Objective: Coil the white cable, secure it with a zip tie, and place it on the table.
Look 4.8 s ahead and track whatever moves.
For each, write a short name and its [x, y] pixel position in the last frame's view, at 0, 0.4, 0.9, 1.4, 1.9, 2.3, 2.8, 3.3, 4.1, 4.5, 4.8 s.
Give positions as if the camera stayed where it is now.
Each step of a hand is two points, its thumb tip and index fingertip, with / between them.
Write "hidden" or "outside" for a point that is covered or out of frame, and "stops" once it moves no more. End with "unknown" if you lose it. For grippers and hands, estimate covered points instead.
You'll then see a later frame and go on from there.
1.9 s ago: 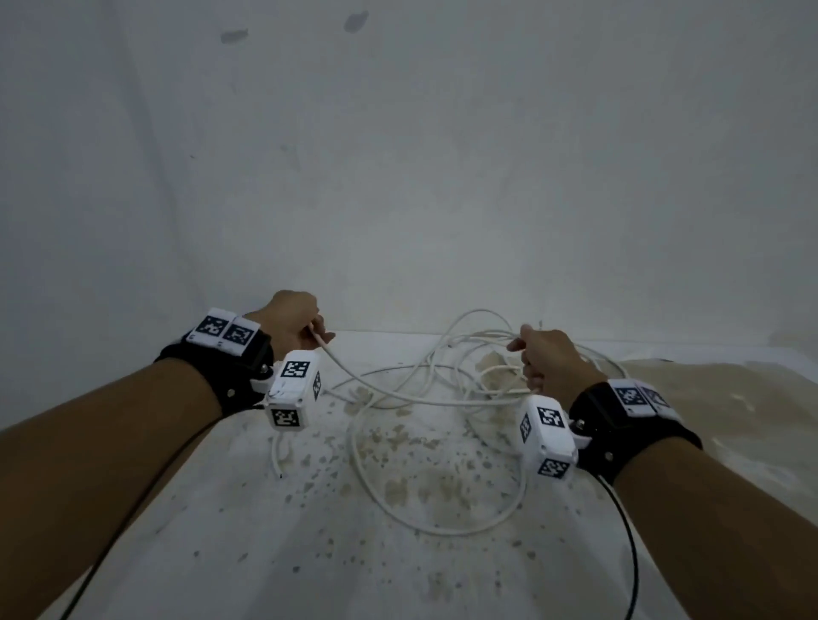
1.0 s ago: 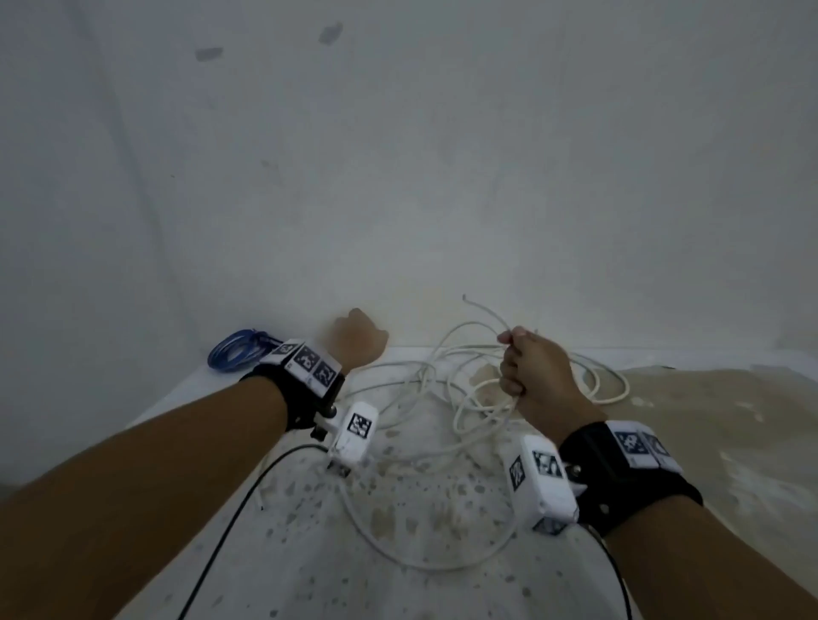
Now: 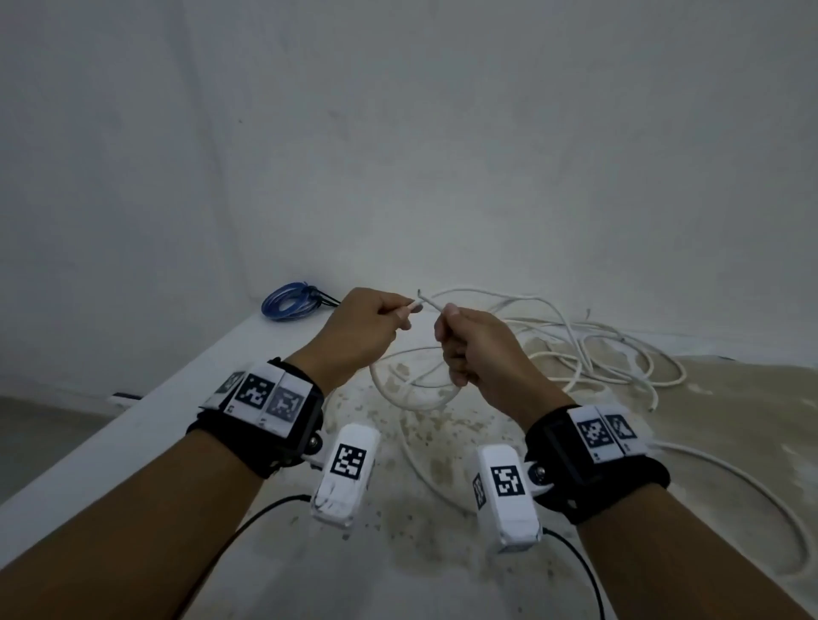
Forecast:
short white cable: [412, 405] [412, 411] [426, 390] [419, 387] [436, 355] [485, 255] [527, 294] [481, 317] [477, 306] [478, 307] [466, 335]
left hand: [404, 308]/[423, 310] [429, 295]/[426, 324] [438, 277]/[440, 296] [437, 278]/[434, 303] [420, 250]/[423, 274] [466, 304]/[514, 334] [472, 298]/[499, 302] [445, 268]/[462, 278] [461, 260]/[477, 266] [461, 265]/[486, 272] [494, 261]/[483, 288]
right hand: [449, 306]/[442, 340] [432, 303]/[420, 346] [452, 303]/[442, 324] [431, 279]/[426, 309] [464, 281]/[459, 303] [534, 217]/[518, 232] [581, 258]/[562, 272] [513, 297]/[505, 315] [518, 277]/[511, 295] [513, 280]/[506, 299] [486, 289]/[480, 314]

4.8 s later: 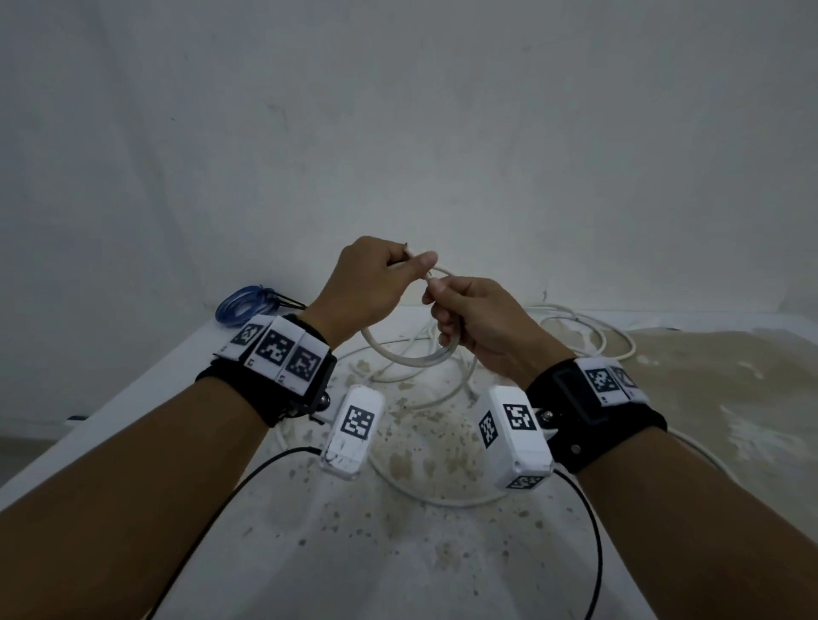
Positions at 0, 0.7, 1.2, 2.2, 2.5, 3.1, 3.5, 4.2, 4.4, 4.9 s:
short white cable: [412, 326] [396, 289] [396, 308] [431, 274] [433, 279] [437, 280] [421, 276] [418, 280] [420, 292] [417, 295]
left hand: [433, 250]/[426, 278] [392, 204]/[398, 233] [404, 225]/[400, 261] [375, 263]/[397, 271] [371, 262]/[401, 265] [374, 263]/[399, 270] [366, 248]/[390, 259] [371, 243]/[394, 257] [377, 249]/[397, 246] [367, 259]/[386, 248]
right hand: [428, 279]/[423, 304] [445, 249]/[433, 273] [432, 248]/[414, 282] [486, 250]/[467, 272] [484, 264]/[465, 283] [481, 263]/[461, 280] [460, 262]/[443, 280] [451, 249]/[447, 271] [446, 265]/[433, 276] [439, 266]/[439, 247]

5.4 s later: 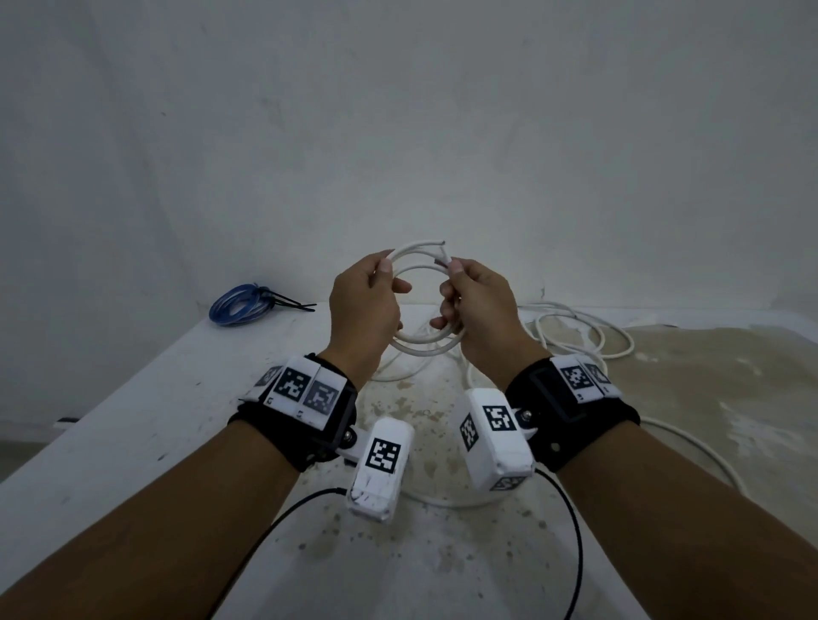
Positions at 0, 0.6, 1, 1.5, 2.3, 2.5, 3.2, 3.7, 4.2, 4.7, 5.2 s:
short white cable: [423, 299] [426, 303] [424, 314] [417, 313] [423, 310] [423, 316] [446, 318] [522, 327] [681, 401] [717, 446] [698, 437]
left hand: [379, 259]/[394, 249] [388, 261]/[407, 259] [405, 265]/[420, 256] [411, 240]/[424, 263] [415, 238]/[427, 266] [418, 244]/[431, 271] [451, 252]/[444, 271] [536, 261]/[532, 277] [704, 334]/[701, 357] [750, 375]/[735, 398] [725, 366]/[716, 390]
right hand: [451, 264]/[437, 265] [450, 258]/[441, 266] [445, 265]/[437, 269] [450, 253]/[428, 266] [460, 269]/[452, 291] [461, 269]/[441, 285] [473, 253]/[461, 286] [554, 261]/[538, 294] [781, 377]/[797, 411] outside outside

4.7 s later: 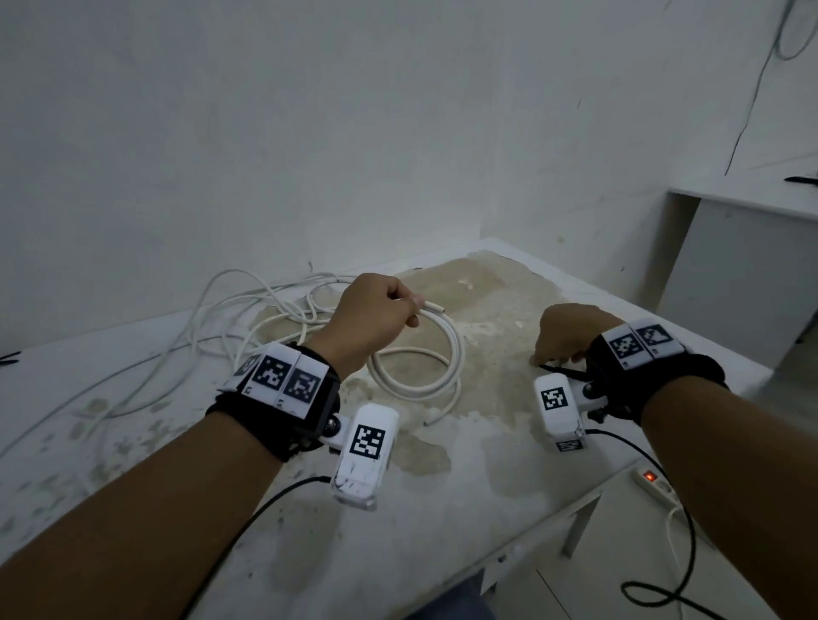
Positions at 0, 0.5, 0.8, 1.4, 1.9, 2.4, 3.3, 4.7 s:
short white cable: [417, 352] [400, 350] [391, 350] [365, 344] [240, 330] [150, 323] [160, 336] [166, 328]
black zip tie: [562, 369] [519, 341] [503, 363] [411, 299] [233, 264] [146, 280] [141, 284] [157, 271]
left hand: [422, 291]/[419, 311] [403, 289]/[401, 310] [395, 288]/[392, 309] [364, 283]/[366, 300] [227, 268]/[233, 287] [126, 259]/[145, 283] [134, 285]/[150, 297] [150, 270]/[166, 285]
right hand: [540, 356]/[557, 357] [494, 328]/[510, 341] [482, 324]/[505, 338] [405, 287]/[404, 285] [236, 263]/[238, 257] [132, 253]/[133, 249] [151, 261]/[150, 270] [151, 235]/[158, 261]

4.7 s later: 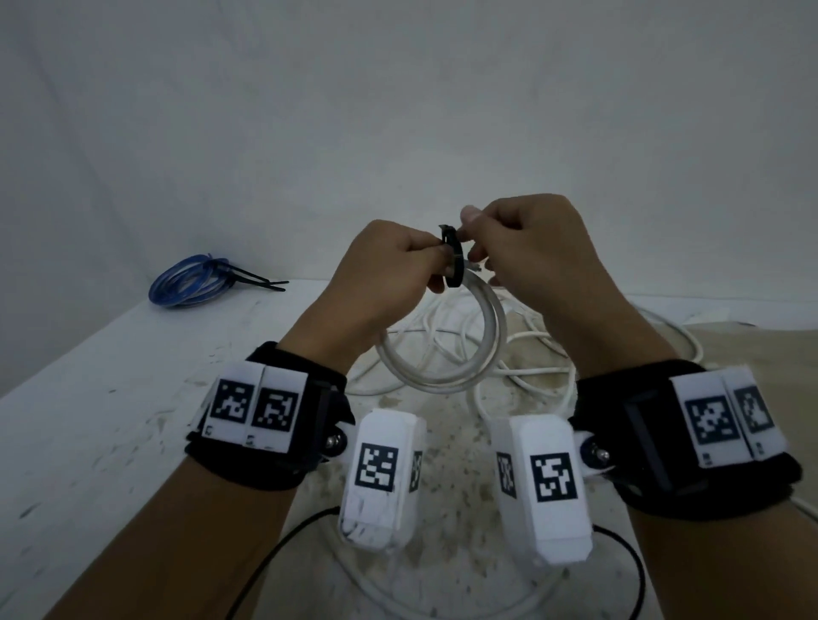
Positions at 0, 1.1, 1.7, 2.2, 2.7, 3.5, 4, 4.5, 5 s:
short white cable: [441, 331] [454, 333] [482, 334] [492, 337] [441, 282] [445, 315] [460, 331] [452, 314] [449, 263]
black zip tie: [452, 253] [482, 236] [510, 240] [515, 235] [424, 211] [462, 242] [493, 232] [472, 250] [492, 222]
left hand: [446, 250]/[462, 277] [458, 246]/[482, 265] [490, 250]/[505, 274] [489, 250]/[496, 290] [408, 199]/[436, 209] [446, 231]/[469, 246] [471, 256]/[477, 294] [453, 211]/[450, 227] [395, 197]/[436, 226]
right hand: [464, 205]/[457, 240] [480, 211]/[485, 235] [501, 207]/[508, 227] [515, 197]/[523, 222] [465, 244]/[449, 262] [467, 207]/[451, 240] [478, 229]/[470, 252] [467, 202]/[477, 255] [510, 181]/[459, 224]

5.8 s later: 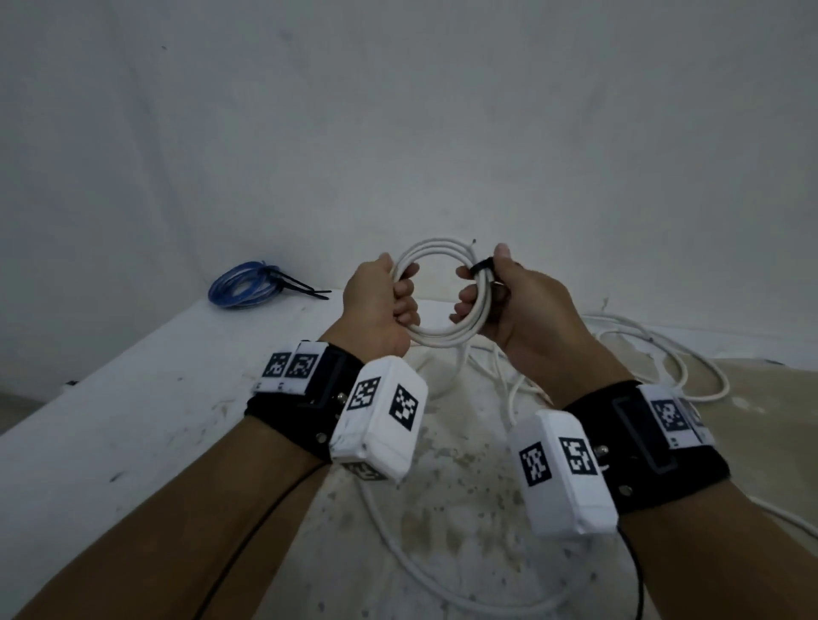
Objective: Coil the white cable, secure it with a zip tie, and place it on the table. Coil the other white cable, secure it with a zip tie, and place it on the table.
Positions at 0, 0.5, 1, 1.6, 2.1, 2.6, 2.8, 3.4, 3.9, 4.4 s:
short white cable: [441, 291] [363, 326] [348, 301] stops
long white cable: [626, 352] [626, 352] [626, 352] [626, 352] [626, 352] [626, 352] [626, 352] [611, 386] [599, 383] [594, 376]
black zip tie: [483, 267] [400, 298] [375, 286] hidden hidden [392, 307] stops
left hand: [388, 256]/[416, 270] [307, 299]/[335, 317] [296, 327]/[307, 347] [298, 329]/[308, 344] [314, 340]/[322, 348] [452, 404]/[447, 413] [511, 426]/[499, 430] [554, 422]/[525, 421] [512, 366]/[489, 377] [503, 395]/[501, 402]
right hand: [495, 248]/[457, 277] [392, 302]/[385, 310] [369, 286]/[383, 294] [326, 316]/[368, 307] [354, 295]/[389, 281] [617, 377]/[645, 401] [615, 428]/[642, 451] [607, 430]/[628, 419] [617, 428]/[639, 444] [619, 433]/[634, 428]

